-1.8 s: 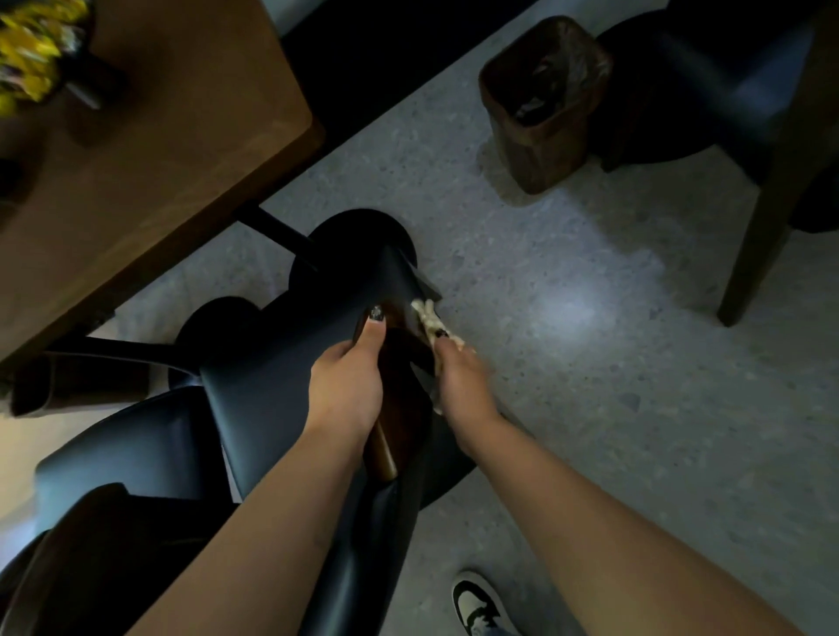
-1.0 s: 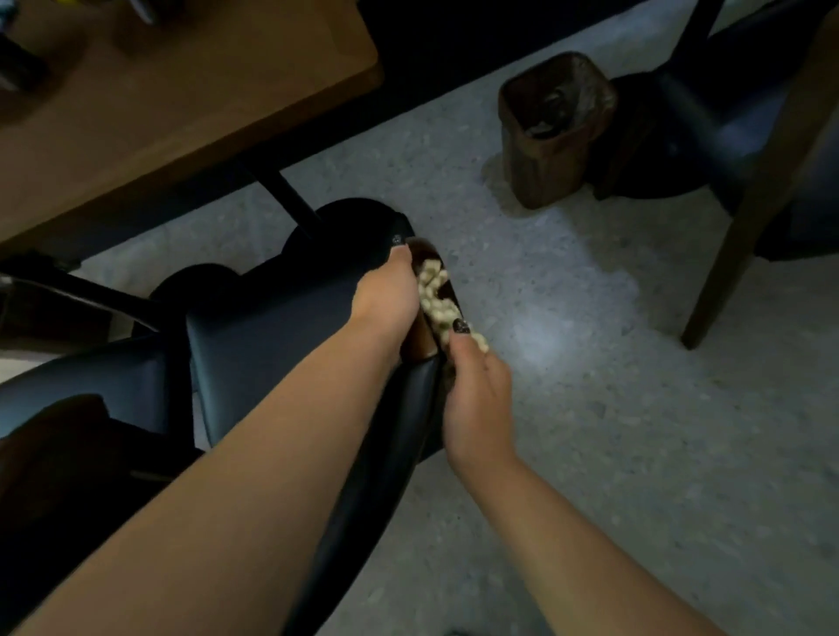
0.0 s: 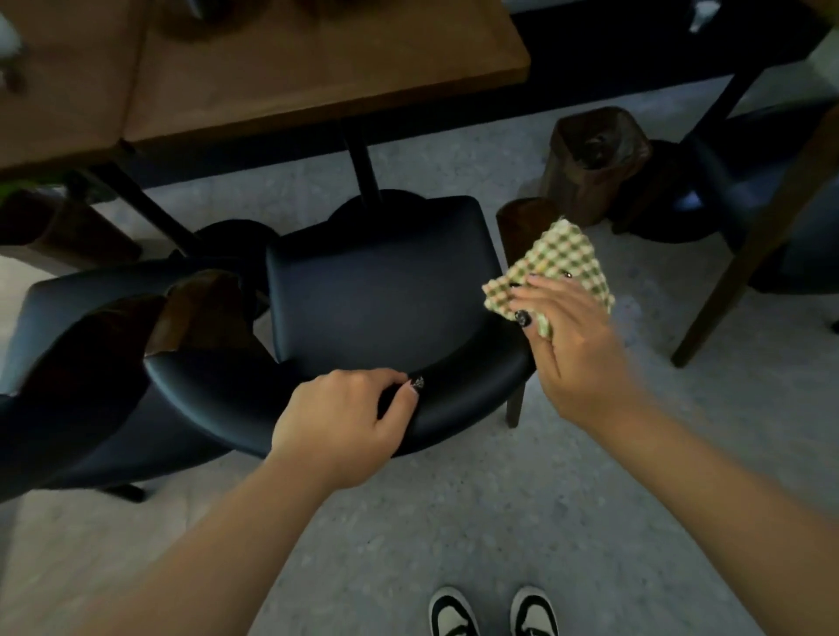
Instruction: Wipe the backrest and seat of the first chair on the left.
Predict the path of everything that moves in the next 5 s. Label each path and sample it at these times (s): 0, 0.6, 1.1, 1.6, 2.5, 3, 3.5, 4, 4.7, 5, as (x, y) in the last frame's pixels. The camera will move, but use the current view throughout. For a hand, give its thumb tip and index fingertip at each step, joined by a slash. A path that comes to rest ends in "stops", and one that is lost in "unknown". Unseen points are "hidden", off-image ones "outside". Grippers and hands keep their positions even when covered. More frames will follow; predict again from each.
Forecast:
green and beige checkered cloth: (553, 271) (536, 284) (468, 355) (290, 421) (239, 394) (504, 338) (355, 355) (259, 327) (206, 336) (346, 325)
left hand: (411, 378)/(411, 376) (383, 378)/(377, 405) (254, 370)/(268, 356) (101, 338)/(159, 310) (175, 343)/(189, 313) (231, 356)/(149, 344) (140, 360)/(156, 374) (153, 361)/(161, 361) (155, 353)/(169, 358) (160, 352)/(177, 359)
right hand: (532, 312)/(519, 295) (515, 319)/(498, 302) (430, 376)/(437, 353) (230, 412)/(264, 380) (209, 419)/(215, 385) (521, 364)/(463, 353) (338, 336)/(318, 354) (242, 334)/(247, 345) (215, 342)/(191, 358) (330, 294)/(340, 311)

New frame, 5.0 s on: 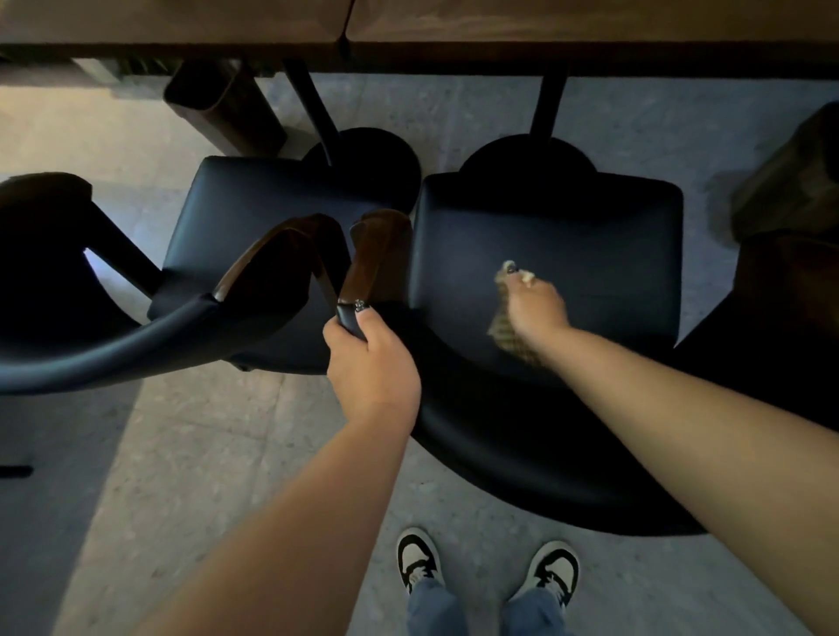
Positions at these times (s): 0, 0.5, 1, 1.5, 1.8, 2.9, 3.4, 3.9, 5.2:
green and beige checkered cloth: (511, 315) (434, 327) (504, 343) (498, 247) (448, 329) (459, 338) (510, 413) (522, 320) (562, 342)
left hand: (356, 309)/(361, 314) (354, 306)/(359, 313) (367, 314)/(361, 315) (366, 313)/(357, 313) (367, 312)/(356, 313) (367, 314)/(354, 313) (368, 313)/(354, 315) (367, 313)/(358, 315) (502, 360)/(486, 375)
right hand: (509, 279)/(506, 296) (433, 331)/(425, 361) (517, 294)/(499, 310) (498, 248)/(493, 258) (450, 335)/(448, 357) (464, 335)/(461, 352) (516, 440)/(479, 436) (512, 290)/(514, 312) (553, 320)/(555, 337)

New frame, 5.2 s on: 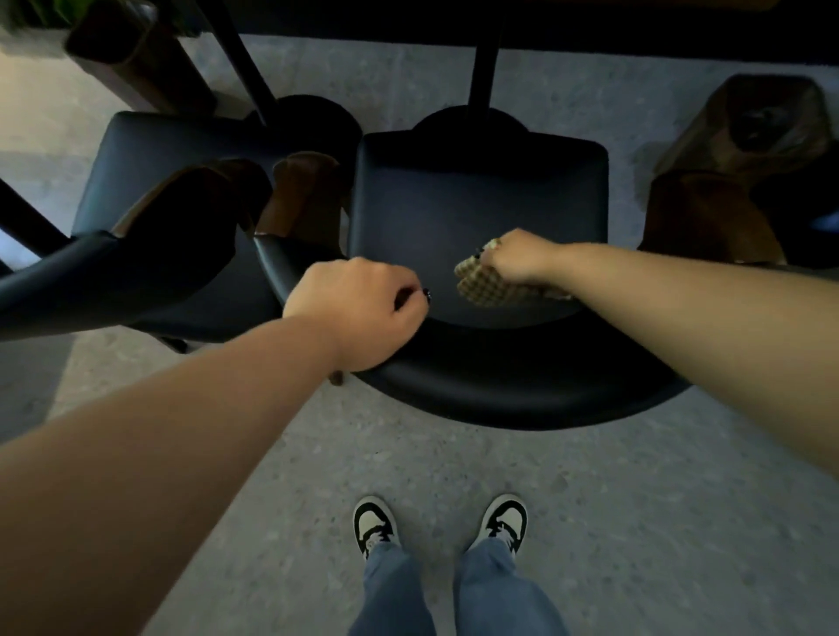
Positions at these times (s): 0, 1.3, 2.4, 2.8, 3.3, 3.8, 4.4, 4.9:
green and beige checkered cloth: (492, 279) (500, 295) (528, 280) (613, 300) (678, 220) (591, 292) (643, 233) (635, 280)
left hand: (424, 281)/(412, 303) (466, 335)/(462, 330) (561, 335)/(533, 343) (567, 330)/(538, 325) (612, 324)/(575, 341) (620, 318)/(580, 329) (639, 318)/(581, 326) (615, 320)/(579, 332)
right hand: (482, 257)/(486, 277) (503, 287)/(505, 294) (537, 279)/(542, 285) (603, 324)/(641, 346) (677, 161)/(671, 194) (596, 290)/(622, 302) (632, 214)/(646, 235) (638, 276)/(653, 290)

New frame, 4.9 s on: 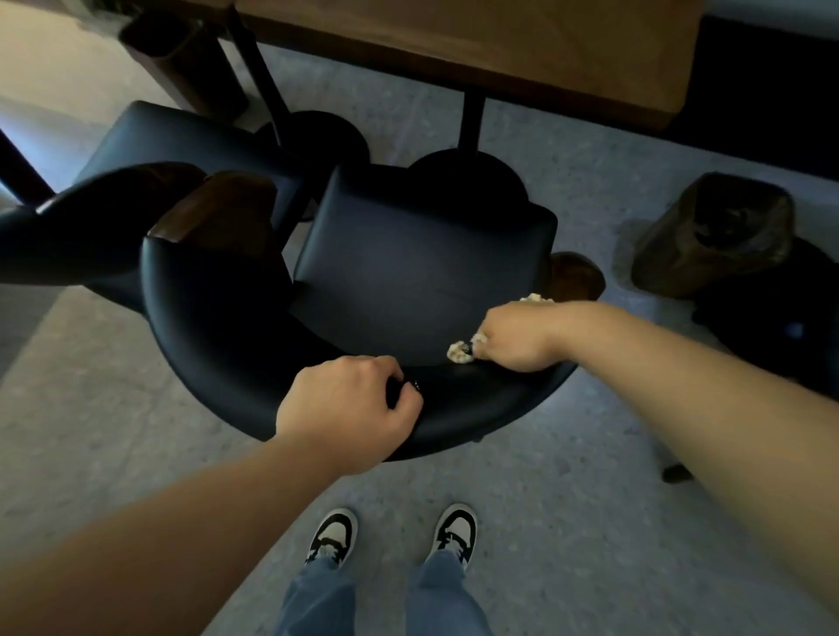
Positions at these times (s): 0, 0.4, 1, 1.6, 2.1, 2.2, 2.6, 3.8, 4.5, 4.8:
green and beige checkered cloth: (472, 345) (420, 313) (195, 222) (247, 232) (216, 149) (205, 138) (240, 198) (155, 184) (170, 206) (143, 250)
left hand: (414, 376)/(401, 380) (326, 326)/(335, 292) (148, 193)/(158, 187) (185, 195)/(198, 221) (184, 202)/(210, 219) (175, 201)/(207, 204) (154, 192)/(174, 190) (54, 291)/(80, 277) (61, 266)/(76, 253) (46, 298)/(66, 282)
right hand: (472, 342)/(489, 357) (425, 269)/(398, 283) (214, 198)/(182, 214) (256, 196)/(221, 206) (195, 163)/(178, 181) (191, 154)/(176, 182) (231, 183)/(231, 202) (145, 251)/(158, 257) (150, 261)/(165, 267) (135, 320)/(145, 326)

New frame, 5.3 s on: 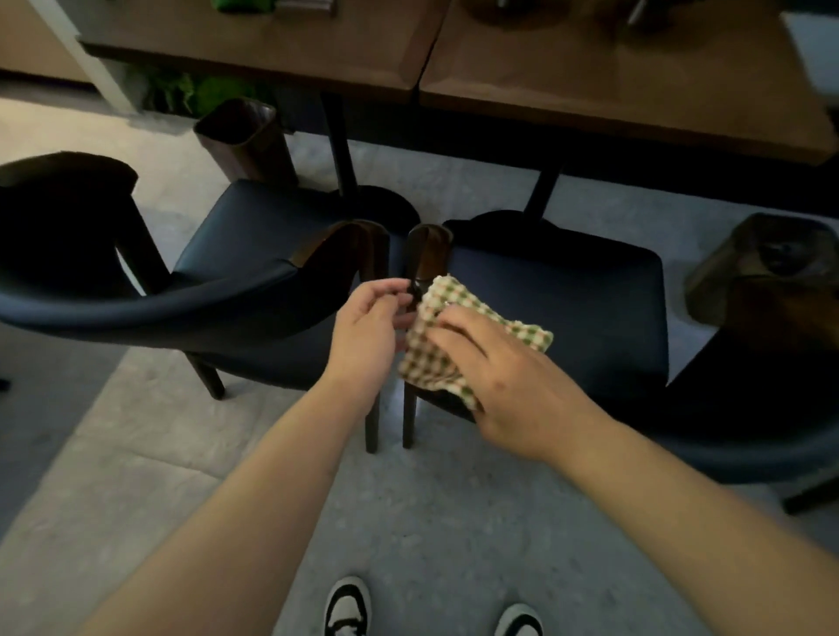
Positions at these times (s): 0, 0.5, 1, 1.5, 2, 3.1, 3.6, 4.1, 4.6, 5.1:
green and beige checkered cloth: (452, 341) (477, 308) (468, 318) (376, 353) (392, 274) (433, 335) (393, 317) (434, 351) (468, 399) (448, 417)
left hand: (392, 297)/(411, 282) (461, 332)/(457, 286) (447, 292)/(451, 310) (374, 324)/(368, 330) (402, 291)/(406, 273) (468, 363)/(432, 312) (401, 317)/(415, 308) (456, 366)/(436, 328) (496, 410)/(485, 408) (450, 426)/(459, 418)
right hand: (463, 392)/(433, 329) (479, 329)/(483, 302) (472, 373)/(462, 335) (421, 371)/(464, 338) (435, 351)/(464, 327) (487, 294)/(479, 336) unknown

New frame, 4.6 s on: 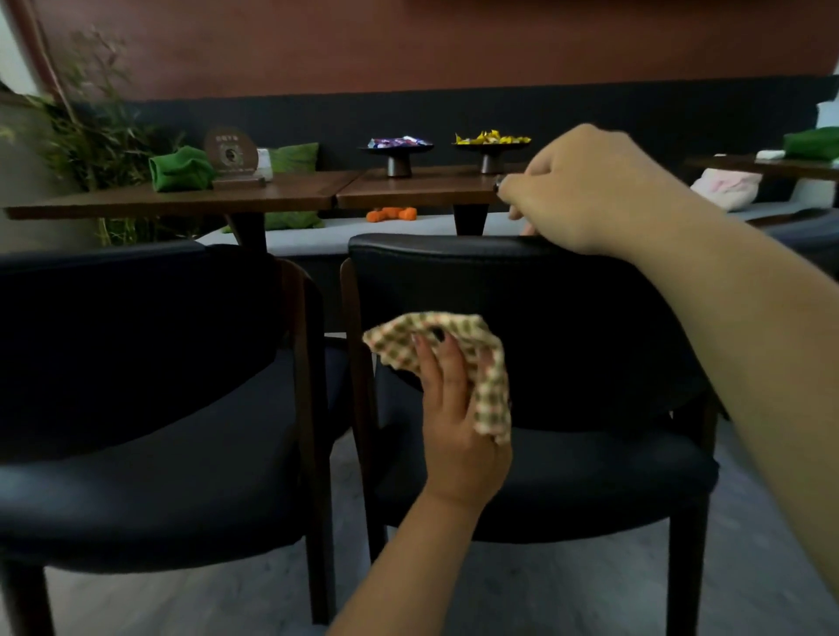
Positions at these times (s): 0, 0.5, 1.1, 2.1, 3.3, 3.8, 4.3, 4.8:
green and beige checkered cloth: (446, 357) (427, 404) (608, 202) (741, 156) outside (756, 344) (743, 339) outside
left hand: (489, 381)/(469, 334) (436, 433)/(442, 385) (347, 242)/(347, 216) (389, 210)/(417, 250) (825, 233)/(700, 270) outside/(809, 263) outside/(778, 260) outside/(773, 261)
right hand: (491, 181)/(505, 215) (496, 456)/(445, 401) (564, 239)/(578, 203) (765, 184)/(742, 102) outside (756, 320)/(732, 319) (767, 298)/(730, 306) outside/(818, 214)

